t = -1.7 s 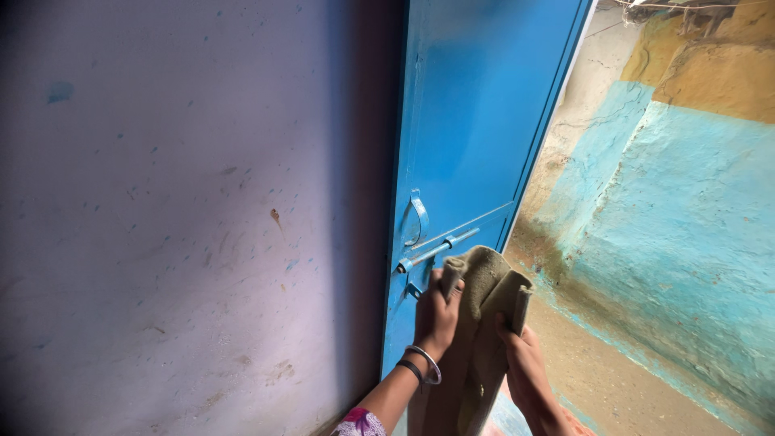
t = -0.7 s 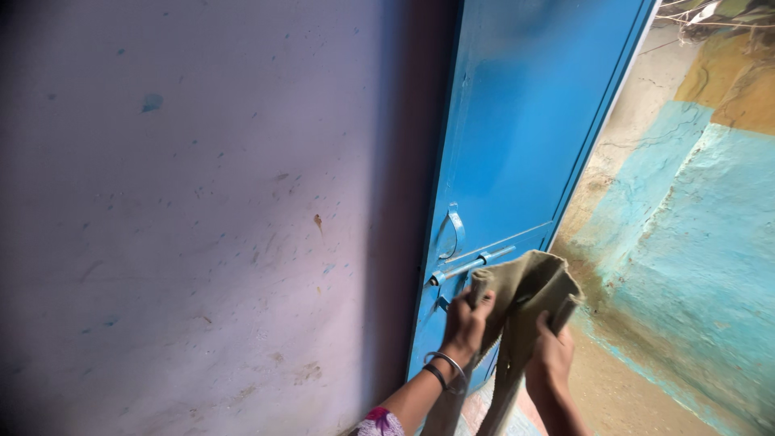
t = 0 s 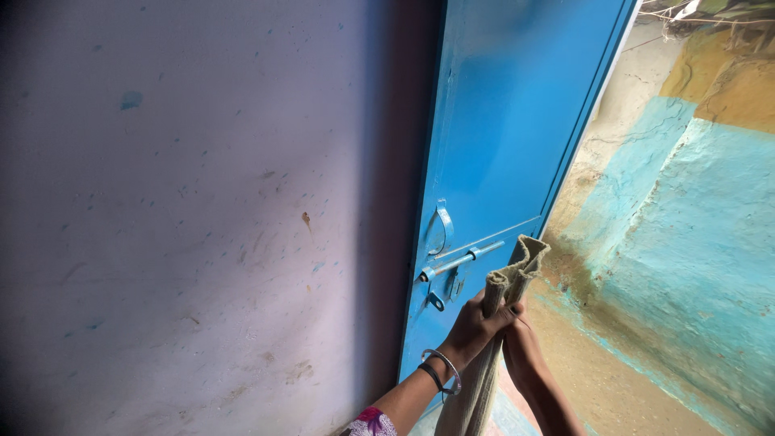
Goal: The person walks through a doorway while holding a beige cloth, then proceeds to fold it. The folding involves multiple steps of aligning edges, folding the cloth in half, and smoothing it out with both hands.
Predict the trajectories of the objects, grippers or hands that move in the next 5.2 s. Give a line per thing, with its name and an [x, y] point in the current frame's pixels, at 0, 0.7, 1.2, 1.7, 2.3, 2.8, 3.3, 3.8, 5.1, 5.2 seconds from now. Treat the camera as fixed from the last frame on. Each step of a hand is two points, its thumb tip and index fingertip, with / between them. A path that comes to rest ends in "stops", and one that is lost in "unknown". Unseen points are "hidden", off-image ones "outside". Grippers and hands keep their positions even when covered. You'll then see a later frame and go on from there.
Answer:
beige cloth: [490, 345] [473, 309] [475, 293] [443, 293] [445, 279] [448, 275] [449, 266] [453, 266] [455, 259] [458, 257]
left hand: [518, 308]/[513, 298] [456, 255]/[457, 250] [407, 252]/[410, 252] [462, 293]/[460, 294] [435, 285]/[448, 279] [442, 277]/[454, 271] [445, 271]/[455, 267] [452, 271]/[462, 270] [456, 261]/[466, 259] [457, 261]/[467, 259]
right hand: [504, 310]/[493, 301] [461, 363]/[489, 330] [510, 335]/[511, 317] [467, 328]/[481, 294] [507, 332]/[502, 325] [536, 310]/[527, 305] [553, 290]/[556, 286] [544, 295]/[549, 294] [559, 318]/[546, 321] [556, 318]/[547, 319]

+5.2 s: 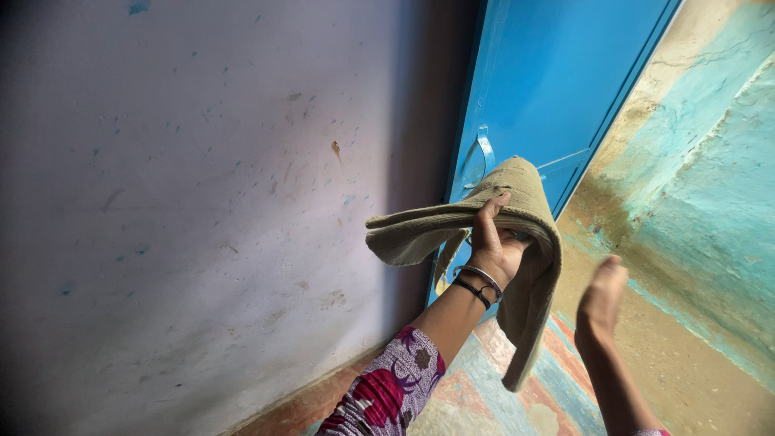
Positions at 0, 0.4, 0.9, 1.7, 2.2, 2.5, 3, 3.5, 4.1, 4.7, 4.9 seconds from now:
beige cloth: [504, 191] [503, 191] [503, 186] [497, 195] [499, 199] [508, 189] [526, 197] [520, 201] [539, 217] [553, 238] [552, 255]
left hand: [503, 195]/[512, 194] [502, 194]/[510, 191] [501, 192]/[509, 190] [489, 195]/[496, 196] [496, 200]/[497, 198] [503, 199]/[503, 195] [506, 206]/[503, 201] [510, 206]/[509, 203] [535, 218]/[535, 214] [562, 250]/[560, 252] [550, 265]/[549, 264]
right hand: [609, 256]/[594, 258] [603, 259]/[590, 269] [570, 264]/[543, 274] [516, 304]/[527, 286] [535, 298]/[540, 294] [575, 280]/[574, 265] [596, 276]/[596, 261] [590, 289]/[588, 269] [554, 282]/[584, 247] [559, 305]/[590, 248] [584, 279]/[608, 246]

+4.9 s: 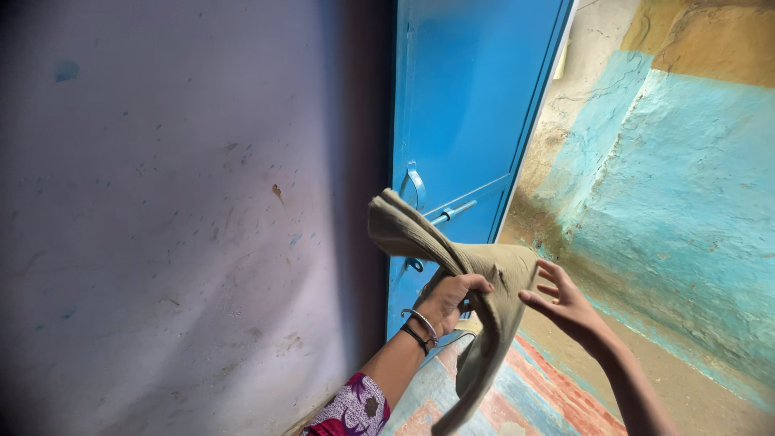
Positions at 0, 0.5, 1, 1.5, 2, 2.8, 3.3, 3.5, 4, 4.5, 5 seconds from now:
beige cloth: [490, 276] [493, 299] [482, 303] [490, 296] [498, 306] [507, 336] [500, 296] [505, 290] [522, 295] [516, 305] [508, 305]
left hand: [490, 286]/[489, 285] [472, 305]/[470, 301] [456, 302]/[440, 287] [467, 301]/[456, 284] [488, 294]/[479, 268] [505, 313]/[504, 296] [450, 279]/[442, 274] [428, 268]/[418, 258] [459, 270]/[448, 267] [459, 264]/[449, 264] [450, 267]/[443, 271]
right hand: [520, 296]/[539, 263] [526, 291]/[524, 285] [512, 294]/[515, 283] [527, 296]/[531, 281] [536, 304]/[543, 290] [510, 268]/[523, 279] [604, 272]/[597, 288] [624, 268]/[617, 284] [589, 279]/[586, 277] [588, 276]/[588, 271] [578, 276]/[574, 269]

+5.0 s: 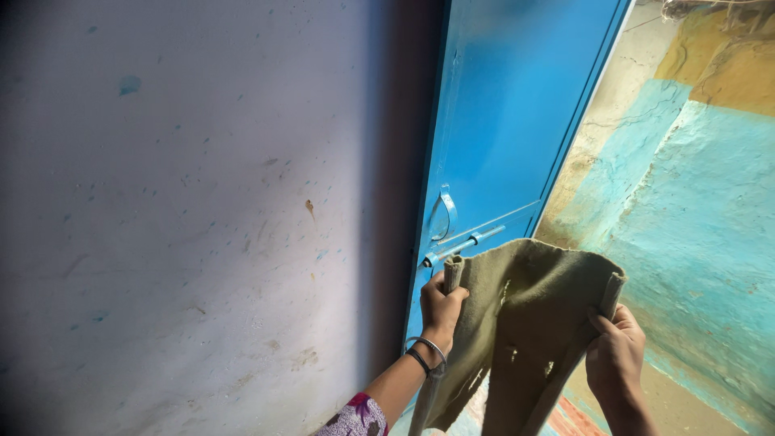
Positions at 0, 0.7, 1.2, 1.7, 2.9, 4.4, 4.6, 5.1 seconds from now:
beige cloth: [523, 333] [524, 342] [519, 348] [495, 353] [488, 360] [493, 360] [504, 366] [486, 353]
left hand: [465, 290]/[458, 293] [465, 297]/[468, 292] [493, 305]/[497, 299] [483, 291]/[482, 297] [457, 279]/[457, 302] [464, 291]/[465, 309] [486, 294]/[485, 311] [468, 306]/[457, 313]
right hand: [596, 309]/[593, 301] [605, 326]/[596, 315] [557, 325]/[560, 318] [521, 349]/[529, 328] [526, 328]/[533, 329] [533, 341]/[547, 312] [510, 342]/[521, 317] [538, 320]/[538, 322]

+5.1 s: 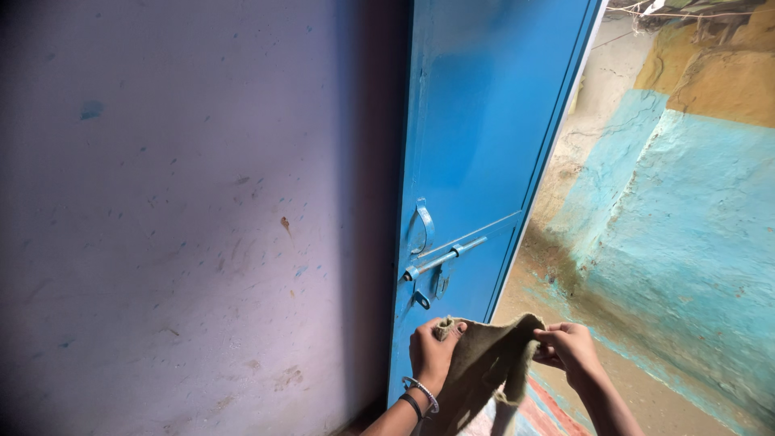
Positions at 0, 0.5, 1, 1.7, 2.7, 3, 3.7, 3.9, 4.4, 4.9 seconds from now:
beige cloth: [487, 369] [508, 386] [519, 390] [502, 379] [523, 403] [528, 414] outside outside outside outside
left hand: [466, 322]/[456, 329] [498, 349]/[486, 367] [483, 357]/[485, 358] [497, 316]/[490, 329] [522, 336]/[506, 316] [506, 354]/[480, 308] [559, 380]/[551, 371] [570, 399]/[565, 391] [591, 434]/[610, 429] outside
right hand: [539, 332]/[539, 335] [540, 326]/[540, 327] [549, 334]/[554, 336] [519, 390]/[513, 330] [571, 373]/[573, 360] [571, 379]/[573, 357] outside/[660, 429] outside outside outside

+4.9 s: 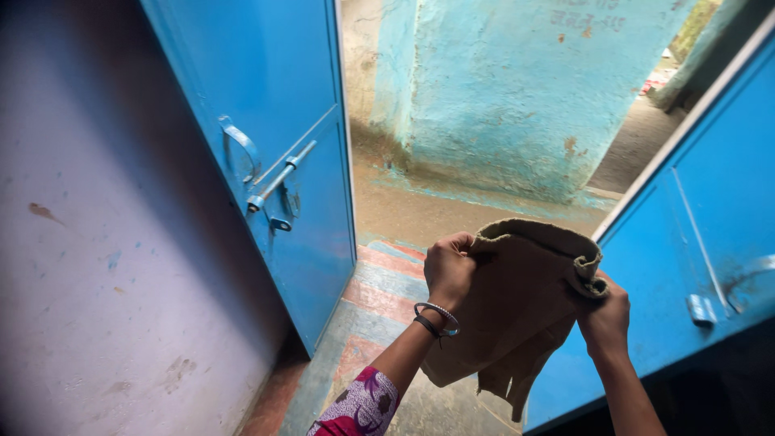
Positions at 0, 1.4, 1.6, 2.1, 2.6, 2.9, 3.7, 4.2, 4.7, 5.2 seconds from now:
beige cloth: [511, 309] outside outside outside outside outside hidden hidden hidden hidden
left hand: [477, 253]/[482, 243] [762, 379]/[752, 359] outside outside outside outside unknown
right hand: [559, 284]/[568, 269] outside outside outside unknown

